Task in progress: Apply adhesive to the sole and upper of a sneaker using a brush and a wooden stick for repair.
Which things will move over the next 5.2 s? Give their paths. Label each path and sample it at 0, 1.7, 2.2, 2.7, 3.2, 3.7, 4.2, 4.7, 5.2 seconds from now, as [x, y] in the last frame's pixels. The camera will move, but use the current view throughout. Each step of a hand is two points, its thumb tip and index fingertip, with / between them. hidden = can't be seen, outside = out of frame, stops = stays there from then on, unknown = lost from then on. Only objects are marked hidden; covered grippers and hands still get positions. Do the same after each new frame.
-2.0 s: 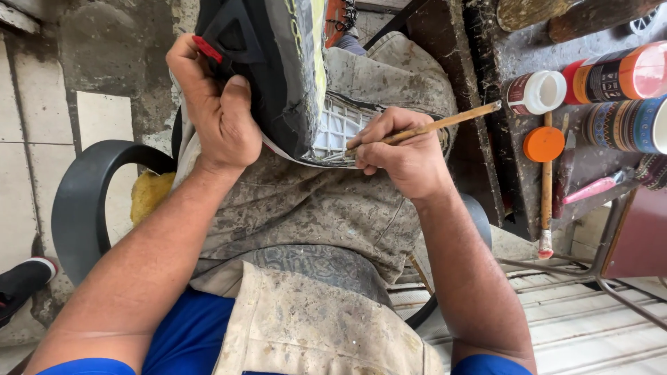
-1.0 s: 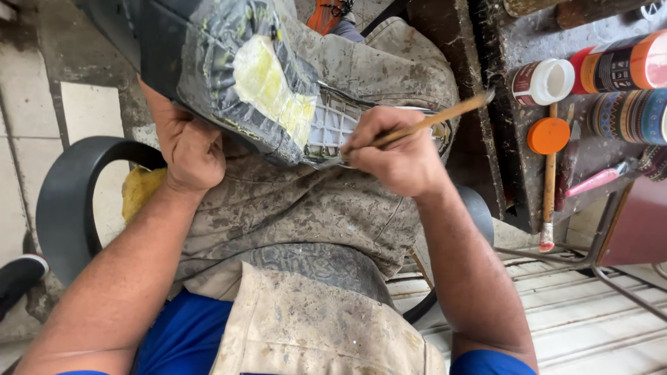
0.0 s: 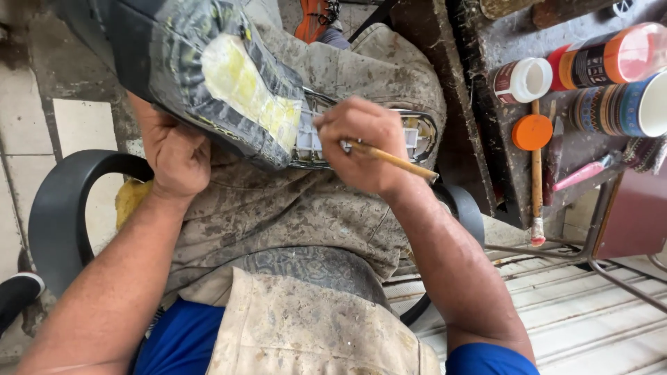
black sneaker with partly detached sole: [238, 89] [341, 99] [341, 162] [287, 210] [249, 221] stops
thin wooden-handled glue brush: [380, 156] [620, 115] [623, 138] [634, 192] [429, 250] [386, 212] [383, 204] [379, 206] [375, 209]
left hand: [191, 128]/[160, 61] [283, 122]/[276, 88] [301, 243]/[318, 103] [247, 294]/[235, 286] [204, 314]/[202, 286] [205, 312]/[199, 279] [206, 312]/[203, 282] stops
right hand: [320, 135]/[326, 145] [591, 101]/[603, 101] [625, 102]/[603, 105] [602, 173]/[626, 174] [372, 260]/[385, 250] [333, 221]/[346, 215] [330, 210]/[343, 205] [325, 217]/[339, 210] [324, 223]/[337, 214]

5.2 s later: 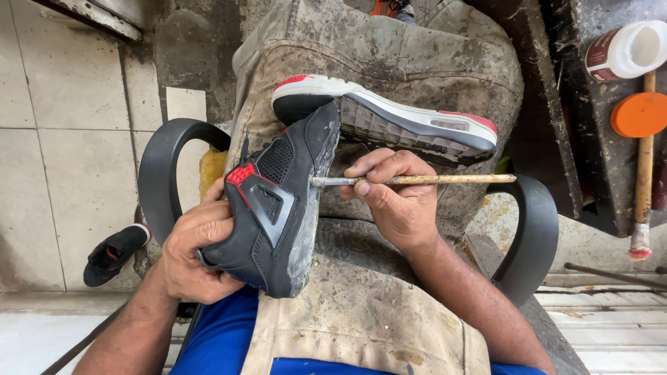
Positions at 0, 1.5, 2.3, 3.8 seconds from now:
thin wooden-handled glue brush: [414, 180] [428, 167] [440, 169] [417, 185]
right hand: [359, 190]/[374, 183] [372, 158]/[384, 161] [372, 157]/[384, 159] [357, 207]/[370, 203]

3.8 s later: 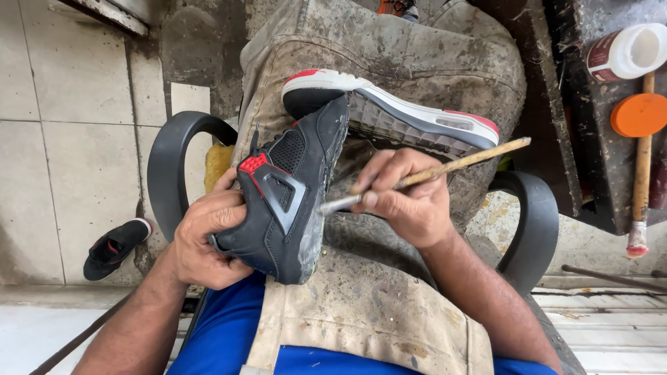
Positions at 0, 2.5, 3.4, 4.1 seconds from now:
black sneaker with partly detached sole: [299, 172] hidden [311, 161] [312, 162]
thin wooden-handled glue brush: [425, 175] outside [477, 205] [460, 188]
right hand: [367, 195]/[379, 192] outside [404, 219]/[415, 206] [389, 206]/[399, 200]

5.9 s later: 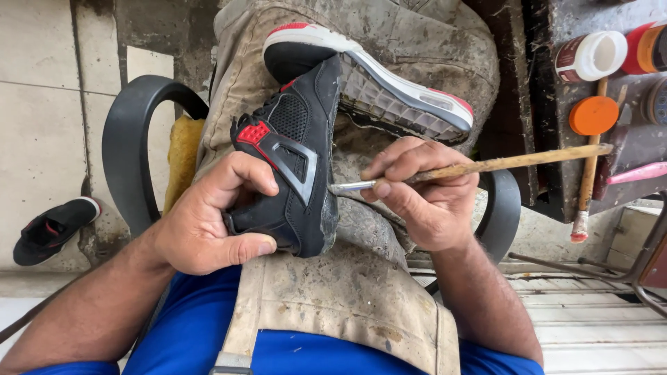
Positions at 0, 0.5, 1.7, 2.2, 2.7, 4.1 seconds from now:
black sneaker with partly detached sole: [302, 141] [302, 137] [301, 131] [303, 131] [284, 135] [280, 131]
thin wooden-handled glue brush: [469, 169] [483, 226] [490, 237] [503, 261] [419, 147] [419, 151]
left hand: [269, 244]/[268, 192] [272, 242]/[272, 189] [271, 240]/[272, 183] [268, 235]/[265, 179] [231, 235]/[220, 181] [227, 233]/[215, 176]
right hand: [375, 189]/[389, 182] [376, 239]/[382, 237] [380, 241]/[386, 240] [389, 244]/[393, 249] [351, 148]/[363, 149] [348, 155]/[363, 156]

